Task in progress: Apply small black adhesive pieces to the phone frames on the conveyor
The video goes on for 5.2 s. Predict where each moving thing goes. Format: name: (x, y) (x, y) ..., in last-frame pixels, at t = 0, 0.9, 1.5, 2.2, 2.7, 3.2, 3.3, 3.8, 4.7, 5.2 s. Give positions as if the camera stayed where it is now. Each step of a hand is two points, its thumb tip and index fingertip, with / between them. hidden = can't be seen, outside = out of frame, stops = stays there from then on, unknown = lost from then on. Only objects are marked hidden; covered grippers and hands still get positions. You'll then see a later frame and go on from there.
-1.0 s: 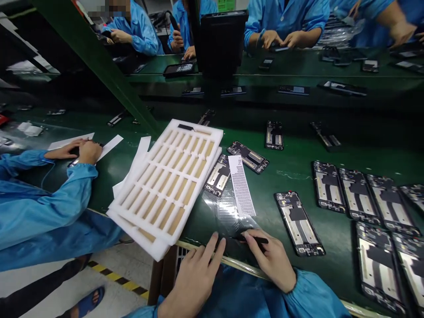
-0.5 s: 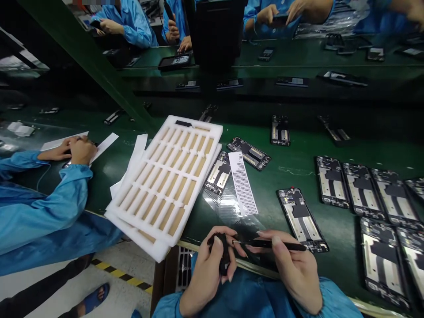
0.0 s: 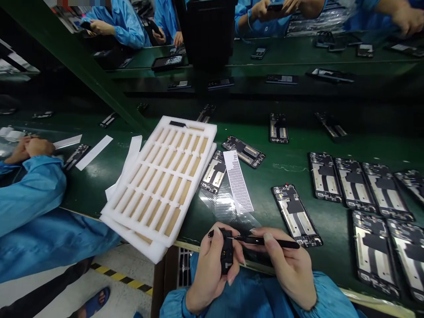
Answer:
black tweezers: (266, 241) (265, 246) (236, 203) (235, 203) (252, 223) (265, 230) (267, 231) (317, 193) (250, 166) (251, 165)
bunch of small black phone modules: (225, 247) (222, 249) hidden hidden (214, 226) (224, 227) (225, 227) (201, 214) (239, 189) (239, 188)
left hand: (217, 226)/(235, 235) (226, 235)/(233, 236) (203, 231)/(210, 206) (201, 232)/(215, 207) (222, 228)/(226, 225) (232, 231)/(236, 228) (232, 231)/(236, 227) (213, 210)/(212, 201) (226, 194)/(235, 175) (225, 193)/(235, 175)
right hand: (265, 235)/(252, 234) (260, 243)/(248, 237) (235, 198)/(229, 201) (231, 200)/(225, 202) (251, 219)/(240, 221) (265, 227)/(252, 227) (266, 228)/(253, 227) (301, 188)/(287, 188) (250, 165)/(243, 167) (248, 163)/(241, 167)

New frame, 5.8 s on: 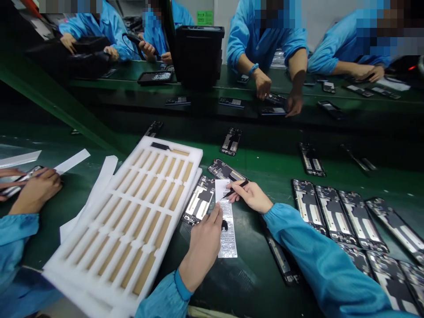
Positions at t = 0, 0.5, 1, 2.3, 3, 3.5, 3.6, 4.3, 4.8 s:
black tweezers: (235, 188) (292, 218) (291, 223) (306, 273) hidden hidden hidden (283, 269) (246, 285)
bunch of small black phone modules: (224, 224) (243, 253) (269, 269) hidden (214, 248) (236, 191) (239, 199) (184, 279) (187, 283)
white strip of black adhesive pieces: (226, 218) (226, 232) (226, 232) (226, 232) (226, 232) (226, 232) (226, 232) (212, 273) (208, 265)
black and silver phone frame: (282, 254) (282, 254) (282, 254) (277, 236) (305, 154) (320, 163) stops
black and silver phone frame: (311, 159) (311, 159) (311, 159) (311, 159) (311, 159) (322, 167) (325, 169) (294, 271) (294, 271)
black and silver phone frame: (227, 173) (227, 173) (227, 173) (227, 173) (227, 173) (223, 167) (228, 173) (239, 202) (239, 202)
left hand: (212, 230)/(223, 210) (252, 254)/(252, 250) (263, 277)/(274, 263) (275, 267)/(282, 239) (227, 243)/(222, 239) (231, 195)/(233, 179) (234, 204)/(236, 187) (178, 282)/(188, 271) (167, 299)/(190, 262)
right hand: (232, 184)/(226, 189) (291, 213)/(279, 221) (285, 223)/(274, 216) (306, 270)/(303, 266) (334, 140)/(310, 140) unknown

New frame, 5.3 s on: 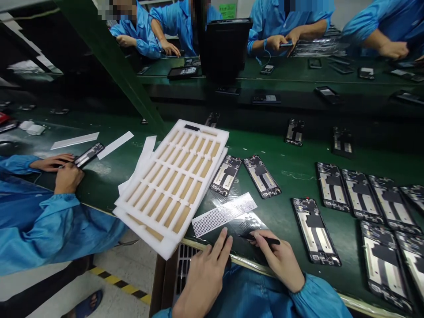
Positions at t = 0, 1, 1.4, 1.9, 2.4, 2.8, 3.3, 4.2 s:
black tweezers: (261, 238) (277, 243) (276, 225) (244, 199) (261, 208) (269, 224) (280, 232) (256, 209)
bunch of small black phone modules: (220, 235) (235, 244) (219, 236) (219, 224) (220, 213) (232, 225) (239, 229) hidden
left hand: (208, 260)/(228, 236) (232, 228)/(247, 232) (222, 226)/(228, 220) (212, 226)/(225, 203) (226, 215)/(228, 210) (238, 228)/(241, 227) (245, 231)/(250, 230) (221, 227)/(233, 208)
right hand: (256, 235)/(249, 236) (271, 239)/(259, 233) (266, 218)/(256, 217) (243, 195)/(239, 199) (255, 202)/(246, 207) (266, 218)/(255, 224) (277, 228)/(263, 230) (254, 207)/(248, 207)

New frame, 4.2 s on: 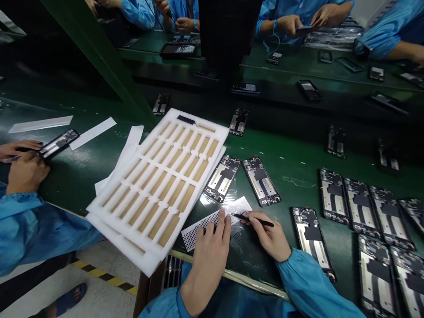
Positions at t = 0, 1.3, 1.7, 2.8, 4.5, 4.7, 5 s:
black tweezers: (254, 220) (326, 211) (330, 219) hidden hidden hidden hidden
bunch of small black phone modules: hidden (227, 222) (282, 246) hidden hidden hidden (218, 203)
white strip of black adhesive pieces: (216, 223) (212, 224) (206, 224) stops
black and silver phone frame: (312, 242) (312, 242) (312, 242) (310, 240) (359, 147) stops
black and silver phone frame: (336, 141) (336, 141) (336, 141) (336, 141) outside (383, 149) (297, 232)
black and silver phone frame: (261, 181) (261, 181) (261, 181) (261, 181) (263, 177) (252, 177) (247, 179)
left hand: (214, 237)/(228, 216) (218, 236)/(228, 214) (267, 248)/(285, 236) (313, 272)/(331, 267) (260, 212)/(256, 200) (253, 202)/(248, 190) (224, 204)/(219, 193)
right hand: (251, 219)/(244, 217) (325, 204)/(306, 200) (332, 212)/(314, 206) (347, 305)/(328, 263) (391, 125)/(382, 139) (357, 155)/(366, 155) (294, 237)/(305, 216)

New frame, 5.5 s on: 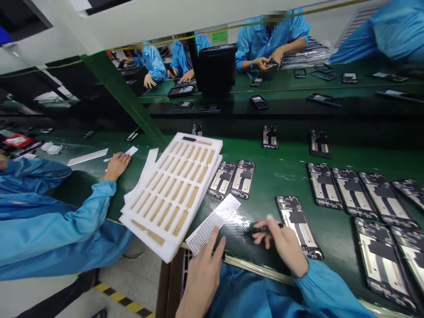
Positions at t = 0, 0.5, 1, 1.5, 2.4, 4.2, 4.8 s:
black tweezers: (264, 229) (248, 233) (264, 239) (271, 238) (267, 229) (267, 224) (288, 236)
bunch of small black phone modules: (220, 209) (224, 225) (230, 246) (235, 244) hidden (222, 232) (249, 234)
left hand: (213, 255)/(224, 238) (219, 256)/(230, 239) (226, 229)/(240, 232) (231, 228)/(244, 232) (218, 252)/(233, 231) (230, 233)/(229, 221) (254, 237)/(259, 233)
right hand: (267, 217)/(256, 228) (246, 229)/(240, 231) (261, 233)/(249, 232) (268, 234)/(255, 232) (265, 225)/(256, 227) (268, 222)/(257, 223) (285, 233)/(271, 235)

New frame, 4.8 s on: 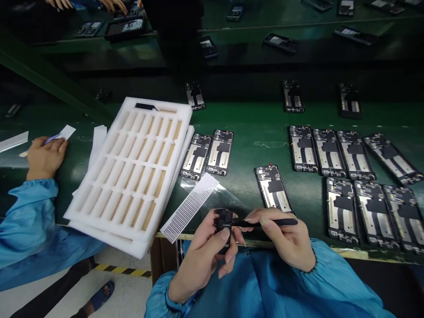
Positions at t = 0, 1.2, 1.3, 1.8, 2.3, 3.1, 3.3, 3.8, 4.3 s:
black tweezers: (266, 223) (227, 185) (226, 186) (225, 188) (225, 187) (216, 191) stops
left hand: (229, 227)/(235, 221) (193, 218)/(203, 195) (194, 220)/(205, 196) (201, 216)/(208, 197) stops
right hand: (263, 219)/(248, 222) (224, 183)/(219, 185) (224, 185)/(219, 187) (225, 188)/(218, 188) (224, 187)/(217, 188) (222, 200)/(210, 196) (222, 201)/(212, 196) (221, 203)/(209, 197) (221, 199)/(211, 195)

